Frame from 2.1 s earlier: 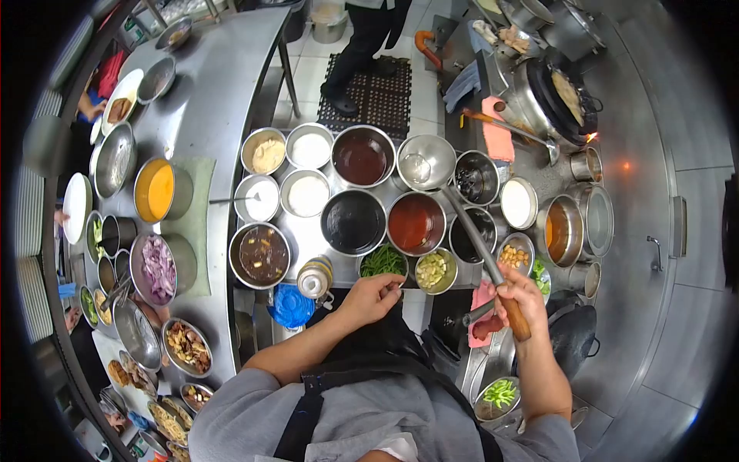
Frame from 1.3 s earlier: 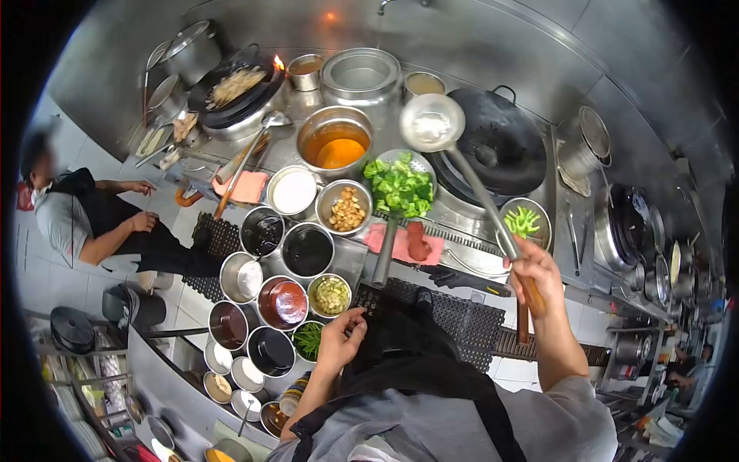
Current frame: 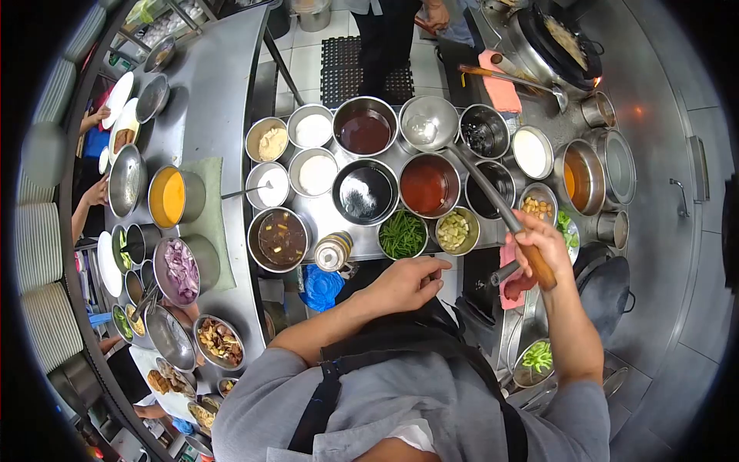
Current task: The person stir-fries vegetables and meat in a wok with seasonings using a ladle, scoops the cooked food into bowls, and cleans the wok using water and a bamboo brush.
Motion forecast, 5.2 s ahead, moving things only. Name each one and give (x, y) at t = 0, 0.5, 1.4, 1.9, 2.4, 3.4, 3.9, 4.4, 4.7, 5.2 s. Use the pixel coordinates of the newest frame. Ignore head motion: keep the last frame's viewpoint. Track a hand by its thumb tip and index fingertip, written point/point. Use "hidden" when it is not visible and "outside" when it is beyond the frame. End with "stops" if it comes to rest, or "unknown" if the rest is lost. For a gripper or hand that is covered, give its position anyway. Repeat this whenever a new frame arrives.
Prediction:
long steel ladle with wooden handle: (476, 176) (593, 292) (591, 227) (572, 206) (566, 212) (571, 209) (570, 212) (576, 215) (602, 240) (604, 358)
left hand: (439, 285)/(449, 266) (497, 295)/(506, 282) (528, 172)/(519, 169) (514, 157)/(512, 159) (515, 157)/(513, 158) (517, 157)/(514, 158) (517, 157)/(514, 158) (514, 163)/(511, 161) (516, 210)/(513, 201) (490, 254)/(484, 251)
right hand: (522, 236)/(511, 214) (574, 392)/(576, 358) (562, 322)/(579, 302) (574, 285)/(587, 258) (560, 296)/(567, 272) (562, 282)/(575, 258) (566, 284)/(571, 260) (579, 289)/(573, 267) (595, 318)/(586, 293) (573, 392)/(579, 379)

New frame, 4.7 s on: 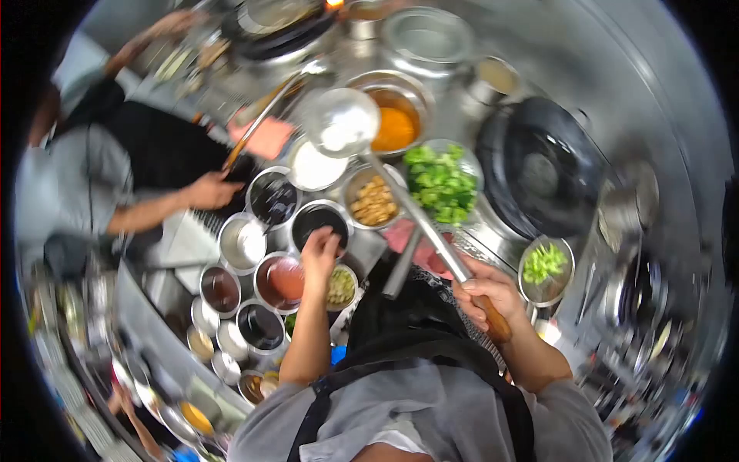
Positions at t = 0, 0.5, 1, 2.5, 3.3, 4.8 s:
long steel ladle with wooden handle: (398, 194) (586, 239) (575, 243) (568, 240) (585, 250) (598, 245)
perforated steel strainer scoop: (439, 185) (439, 185) (439, 185) (454, 202) (541, 159) (448, 175)
batch of broccoli florets: (440, 182) (440, 182) (440, 182) (450, 196) (533, 150) (544, 166)
single broccoli floret: hidden hidden hidden hidden (535, 266) (524, 215)
left hand: (336, 237)/(332, 230) (361, 284)/(359, 283) (478, 319)/(473, 314) (433, 300)/(431, 289) (523, 253)/(515, 231) (529, 227)/(522, 205)
right hand: (470, 285)/(448, 256) (578, 308)/(579, 281) (571, 293)/(573, 274) (558, 289)/(567, 268) (568, 315)/(579, 295) (574, 322)/(588, 301)

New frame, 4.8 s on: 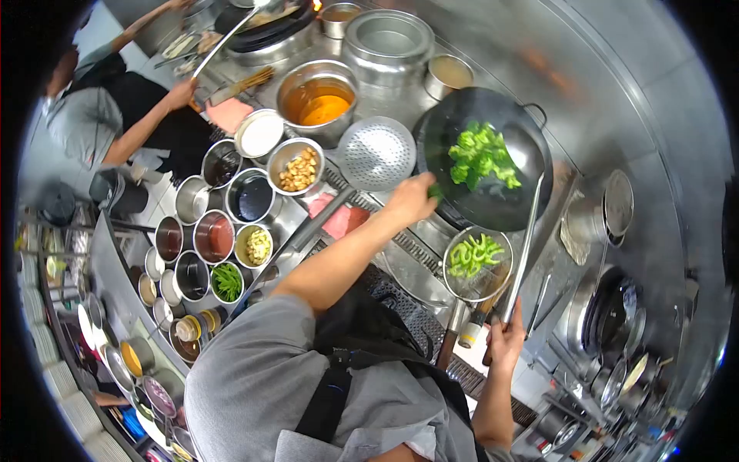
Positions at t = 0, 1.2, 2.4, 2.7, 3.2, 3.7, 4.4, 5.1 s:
long steel ladle with wooden handle: (529, 231) (553, 223) (493, 251) (516, 288) (491, 311) outside outside outside
black wok: (485, 159) (487, 157) (485, 171) (471, 182) (502, 206) (494, 337) outside outside
batch of broccoli florets: (483, 156) (483, 156) (488, 168) (479, 167) (518, 208) (489, 384) outside outside
dark red cloth: (357, 219) (430, 192) (424, 209) (415, 213) (416, 263) (417, 368) (423, 459) outside
left hand: (435, 200)/(430, 178) (440, 181)/(439, 186) (433, 209)/(435, 206) (421, 218)/(426, 206) (422, 272)/(433, 248) (417, 390)/(438, 379) outside outside
right hand: (495, 320)/(516, 297) (541, 300)/(555, 273) (483, 338)/(496, 309) (464, 375)/(489, 356) (443, 369)/(451, 350) outside outside outside

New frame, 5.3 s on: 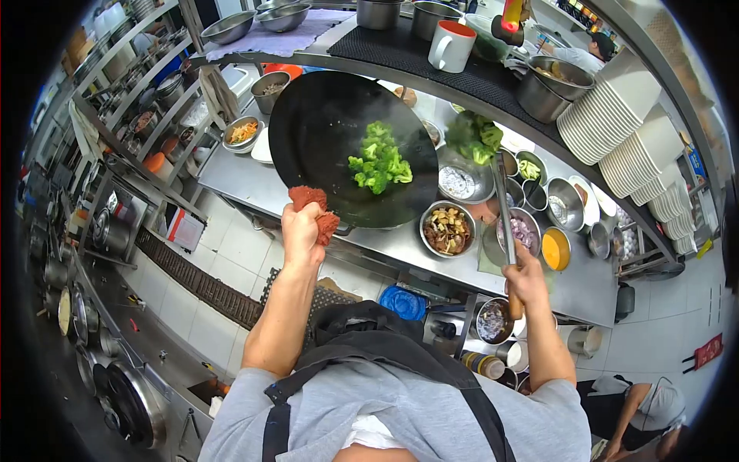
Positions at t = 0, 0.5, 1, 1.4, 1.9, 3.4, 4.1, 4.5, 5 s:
long steel ladle with wooden handle: (503, 208) (460, 162) (509, 182) (484, 176) (522, 189) outside outside outside outside
black wok: (352, 150) (384, 135) (394, 130) (395, 130) (379, 127) outside outside stops
batch of broccoli florets: (379, 159) (406, 154) (467, 177) stops
dark red cloth: (314, 210) (346, 179) (362, 158) (360, 157) (347, 158) outside outside outside outside
left hand: (319, 208)/(314, 199) (352, 172)/(351, 167) (370, 151)/(360, 147) (363, 151)/(361, 147) (349, 150)/(347, 146) outside outside outside (280, 407)/(278, 418)
right hand: (507, 266)/(510, 239) (493, 228)/(489, 196) (551, 237)/(540, 214) (523, 236)/(517, 208) (564, 257)/(556, 230) outside outside outside outside

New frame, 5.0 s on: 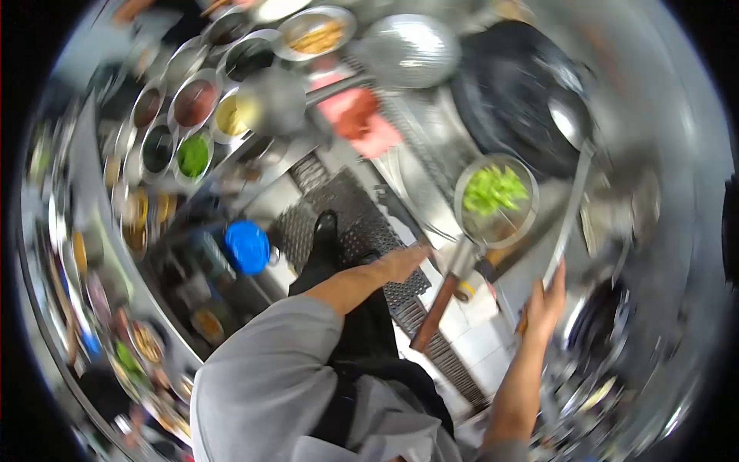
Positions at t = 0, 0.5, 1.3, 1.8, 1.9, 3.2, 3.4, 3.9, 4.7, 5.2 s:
long steel ladle with wooden handle: (574, 202) (404, 191) (202, 142) (192, 124) (211, 108) (586, 170) (542, 165) (266, 193) (260, 175) (297, 242)
small steel bowl for meat: (189, 394) (189, 394) (187, 359) (186, 249) (188, 221) (510, 47) (379, 67) (249, 266) (245, 282) (242, 252)
meat pieces with aromatics: (190, 394) (190, 394) (193, 353) (205, 238) (208, 213) (523, 115) stops
left hand: (411, 267)/(426, 252) (348, 251)/(350, 242) (209, 372)/(206, 376) (198, 272)/(195, 275) (196, 249)/(193, 252) (473, 42)/(465, 36) (349, 88)/(343, 77) (255, 278)/(250, 273) (252, 297)/(248, 294) (240, 262)/(234, 259)
right hand: (539, 284)/(561, 260) (450, 326)/(459, 279) (244, 191)/(236, 147) (221, 168)/(229, 131) (250, 159)/(254, 124) (547, 267)/(572, 240) (512, 343)/(532, 287) (278, 219)/(280, 198) (268, 183)/(270, 179) (353, 299)/(346, 273)

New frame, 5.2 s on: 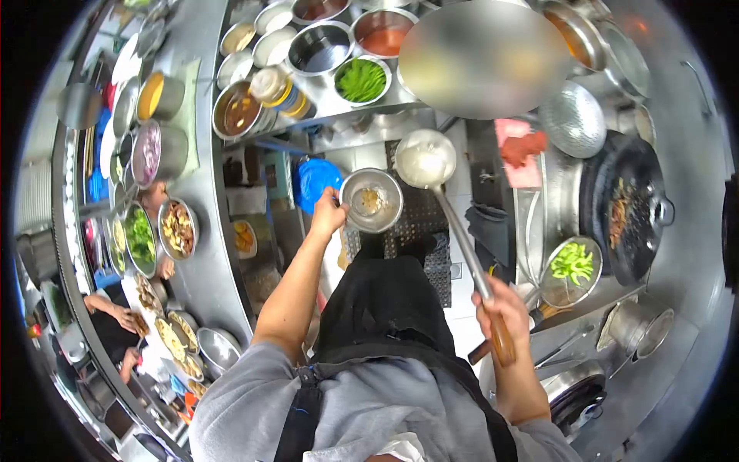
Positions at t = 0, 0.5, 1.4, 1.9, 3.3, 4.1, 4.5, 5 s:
long steel ladle with wooden handle: (455, 228) (635, 273) (635, 295) (621, 271) (352, 69) (354, 54) (350, 58) (368, 53)
small steel bowl for meat: (371, 201) (653, 211) (662, 212) (340, 194) (163, 286) stops
squeeze bottle with yellow bands: (281, 92) (281, 92) (281, 92) (281, 92) (277, 90) (268, 90) (277, 105) (250, 69)
left hand: (344, 204)/(338, 199) (621, 171)/(618, 166) (633, 186)/(633, 178) (344, 189)/(332, 180) (291, 94)/(259, 81) (277, 82)/(264, 69) (287, 93)/(272, 82) (265, 68)/(240, 54)
right hand: (490, 302)/(479, 275) (583, 352)/(605, 324) (580, 352)/(605, 337) (583, 314)/(602, 299) (392, 135)/(390, 100) (393, 136)/(397, 99) (392, 142)/(396, 108) (414, 138)/(414, 102)

